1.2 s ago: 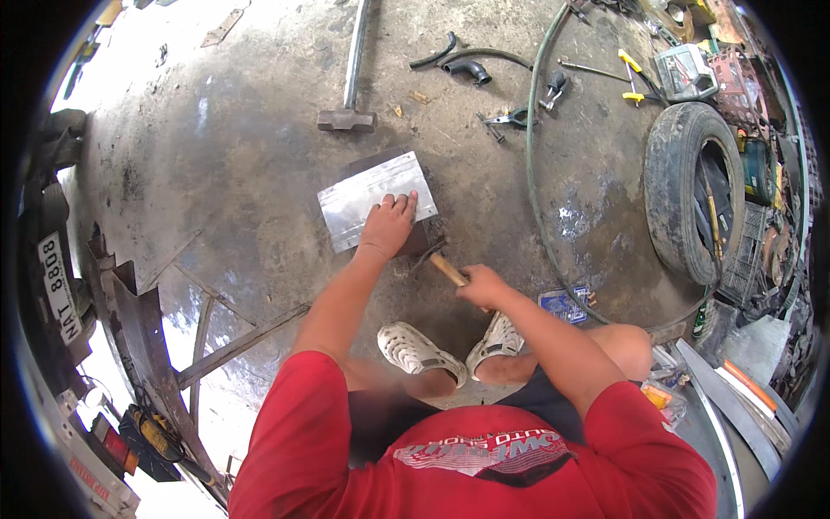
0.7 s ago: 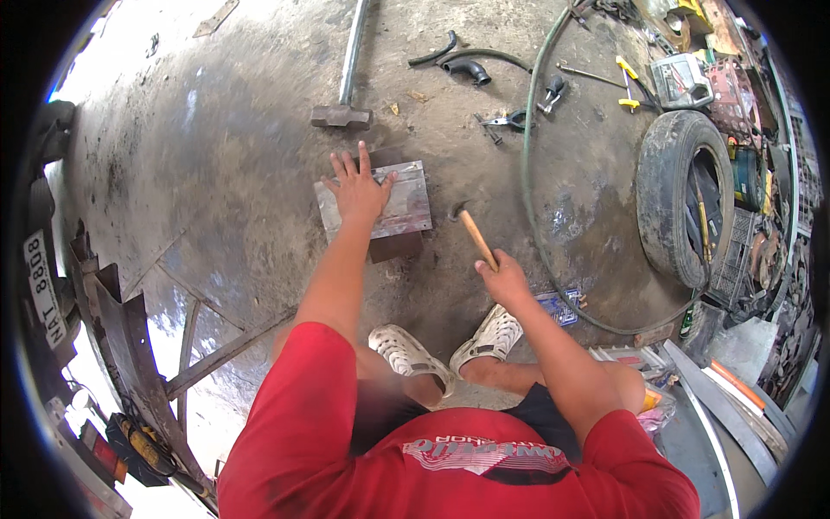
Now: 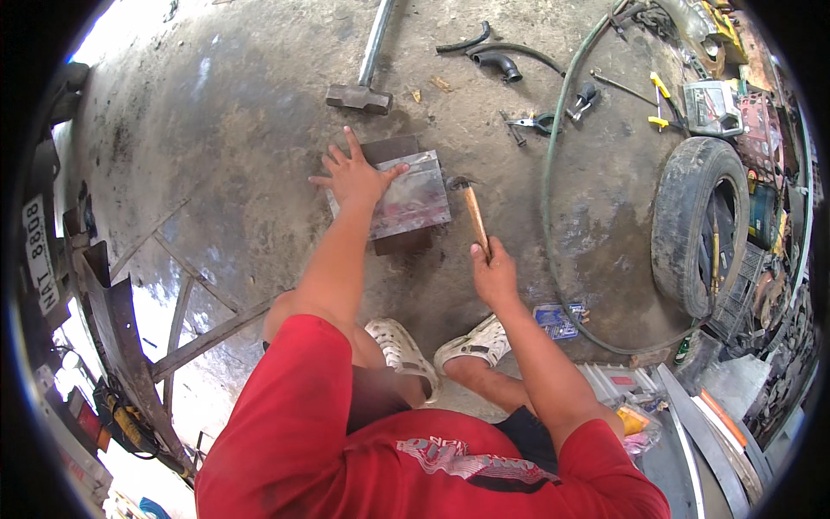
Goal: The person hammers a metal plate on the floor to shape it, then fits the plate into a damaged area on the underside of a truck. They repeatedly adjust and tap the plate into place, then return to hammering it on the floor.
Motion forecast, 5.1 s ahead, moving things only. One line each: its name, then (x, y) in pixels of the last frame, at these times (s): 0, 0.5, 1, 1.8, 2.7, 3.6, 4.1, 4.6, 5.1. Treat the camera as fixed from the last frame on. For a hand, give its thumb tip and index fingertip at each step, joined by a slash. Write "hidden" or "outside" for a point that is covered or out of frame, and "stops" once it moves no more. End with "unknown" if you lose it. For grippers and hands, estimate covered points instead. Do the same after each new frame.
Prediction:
wooden-handled claw hammer: (475, 218) (469, 223) (478, 208) (461, 218) (452, 227) (452, 239) (475, 260) (506, 252) (450, 200)
left hand: (404, 168)/(342, 132) (396, 170)/(323, 156) (390, 176)/(320, 154) (387, 186)/(325, 180) (393, 171)/(330, 163) (378, 161)/(338, 159) stops
right hand: (474, 246)/(481, 247) (470, 253)/(478, 246) (483, 235)/(491, 224) (471, 249)/(479, 242) (459, 258)/(470, 254) (456, 262)/(466, 259) (462, 259)/(470, 248) (463, 236)/(472, 224) (456, 223)/(464, 221)

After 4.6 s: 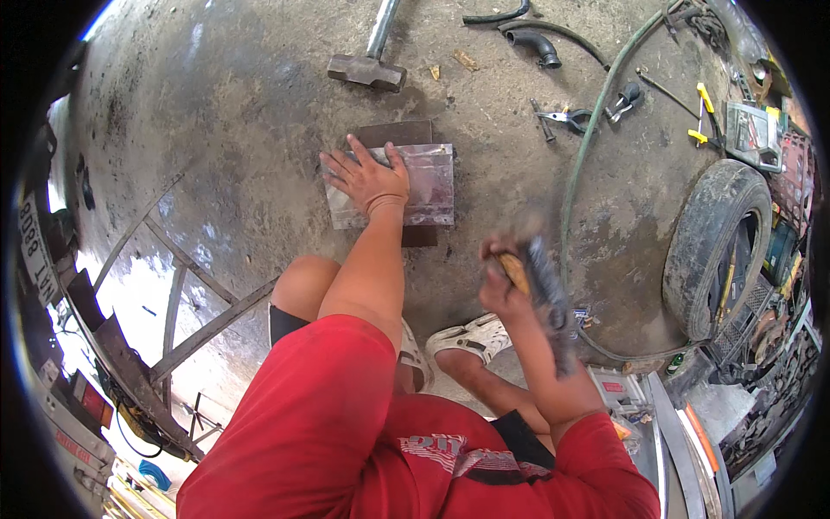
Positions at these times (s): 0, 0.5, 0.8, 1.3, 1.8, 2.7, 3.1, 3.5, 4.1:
wooden-handled claw hammer: (519, 272) (464, 198) (479, 229) (486, 186) (504, 273) (459, 254) (466, 255) (494, 269) (489, 225)
left hand: (387, 147)/(345, 138) (387, 149)/(347, 139) (385, 143)/(346, 133) (382, 142)/(345, 133) (378, 142)/(342, 131) (384, 137)/(347, 127) stops
right hand: (474, 249)/(485, 235) (468, 225)/(477, 222) (463, 231)/(473, 226) (471, 225)/(481, 227) (473, 270)/(483, 267) (454, 273)/(465, 270) (453, 282)/(464, 281) (460, 262)/(470, 264) (462, 247)/(475, 243)

